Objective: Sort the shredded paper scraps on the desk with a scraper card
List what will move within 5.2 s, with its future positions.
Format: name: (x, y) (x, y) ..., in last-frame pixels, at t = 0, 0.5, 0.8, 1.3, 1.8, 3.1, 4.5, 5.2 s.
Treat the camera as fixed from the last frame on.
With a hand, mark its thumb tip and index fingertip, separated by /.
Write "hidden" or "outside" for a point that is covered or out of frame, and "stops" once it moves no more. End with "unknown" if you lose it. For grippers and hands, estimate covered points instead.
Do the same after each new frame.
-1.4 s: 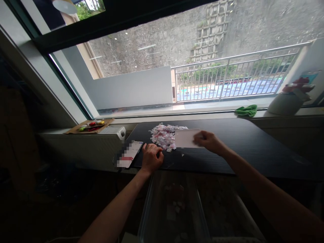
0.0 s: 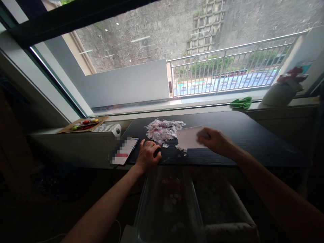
white scraper card: (191, 138) (193, 141) (190, 148) (187, 151) (204, 143) (201, 144) (212, 144) (211, 146)
left hand: (159, 152)/(161, 150) (159, 152)/(161, 150) (159, 152)/(160, 150) (159, 152)/(161, 150) (159, 152)/(160, 150) (159, 152)/(160, 150) (177, 157)/(182, 150) (174, 153)/(178, 146)
right hand: (199, 138)/(202, 140) (200, 142)/(202, 143) (197, 147)/(198, 146) (193, 151)/(192, 149) (210, 144)/(211, 144) (211, 145)/(212, 146) (219, 143)/(218, 144) (221, 146)/(218, 145)

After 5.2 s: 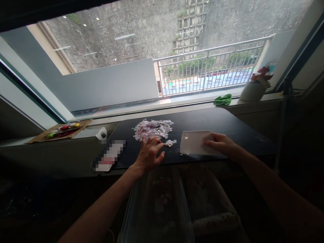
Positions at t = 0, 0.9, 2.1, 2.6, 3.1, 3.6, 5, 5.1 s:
white scraper card: (196, 142) (198, 143) (193, 139) (188, 145) (188, 137) (186, 138) (190, 141) (191, 141)
left hand: (162, 152)/(165, 146) (146, 151)/(147, 149) stops
right hand: (205, 141)/(203, 141) (203, 142)/(202, 139) (198, 140)/(198, 139) (194, 147)/(194, 145) (193, 139)/(193, 139) (192, 140)/(192, 139) (195, 145)/(196, 144) (199, 142)/(199, 142)

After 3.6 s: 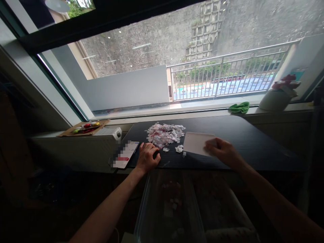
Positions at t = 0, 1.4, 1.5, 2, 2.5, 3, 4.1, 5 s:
white scraper card: (199, 144) (204, 147) (204, 148) (197, 143) (210, 144) (213, 146) (212, 146) (222, 144)
left hand: (158, 154)/(159, 152) (158, 154)/(159, 152) (159, 154)/(159, 152) (171, 156)/(174, 151) (178, 155)/(179, 154) (175, 144)/(178, 145) (181, 162)/(185, 157) (198, 153)/(197, 155)
right hand: (205, 146)/(206, 145) (210, 151)/(209, 151) (213, 149)/(213, 150) (204, 144)/(204, 145) (215, 146)/(216, 147) (220, 148)/(219, 149) (219, 148)/(220, 149) (229, 145)/(229, 146)

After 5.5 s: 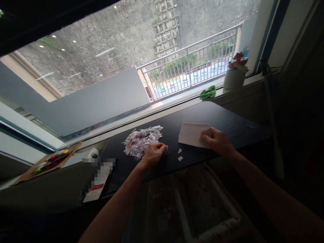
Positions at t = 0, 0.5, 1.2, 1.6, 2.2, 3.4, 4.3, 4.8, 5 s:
white scraper card: (195, 135) (195, 141) (191, 146) (195, 147) (183, 141) (184, 146) (178, 138) (177, 139) (181, 138)
left hand: (167, 146)/(168, 151) (145, 147)/(146, 148) (128, 164)/(128, 164) stops
right hand: (202, 135)/(203, 137) (201, 140)/(201, 140) (196, 146)/(196, 145) (200, 146)/(200, 143) (190, 141)/(191, 139) (188, 145)/(188, 143) (183, 140)/(184, 136) (184, 138)/(187, 137) (184, 138)/(187, 137)

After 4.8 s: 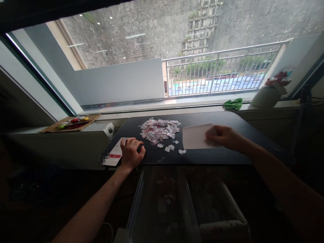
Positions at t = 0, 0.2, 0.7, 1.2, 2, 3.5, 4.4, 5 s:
white scraper card: (198, 137) (202, 137) (201, 139) (204, 141) (213, 144) (190, 132) (213, 146) (213, 145)
right hand: (207, 138)/(209, 138) (206, 138)/(208, 138) (210, 140)/(211, 140) (213, 142)/(215, 140) (220, 145)/(219, 144) (197, 135)/(197, 132) (219, 148)/(218, 146) (219, 147)/(219, 144)

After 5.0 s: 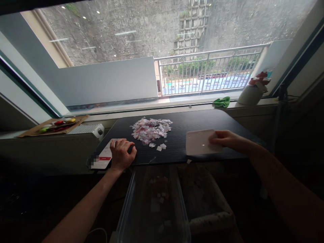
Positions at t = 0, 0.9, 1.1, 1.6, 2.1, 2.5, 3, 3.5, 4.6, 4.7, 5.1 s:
white scraper card: (202, 142) (193, 121) (197, 140) (184, 139) (193, 136) (197, 131) (198, 135) (198, 126) (202, 146) (203, 147) (200, 144)
small clump of paper scraps: (161, 146) (161, 146) (161, 146) (167, 150) (175, 145) stops
right hand: (207, 144)/(207, 141) (195, 123)/(196, 124) (203, 140)/(204, 138) (189, 140)/(193, 140) (197, 136)/(199, 138) (202, 133)/(204, 134) (204, 134)/(205, 136) (204, 128)/(204, 128) (208, 146)/(207, 144) (209, 147)/(208, 145) (207, 145)/(206, 143)

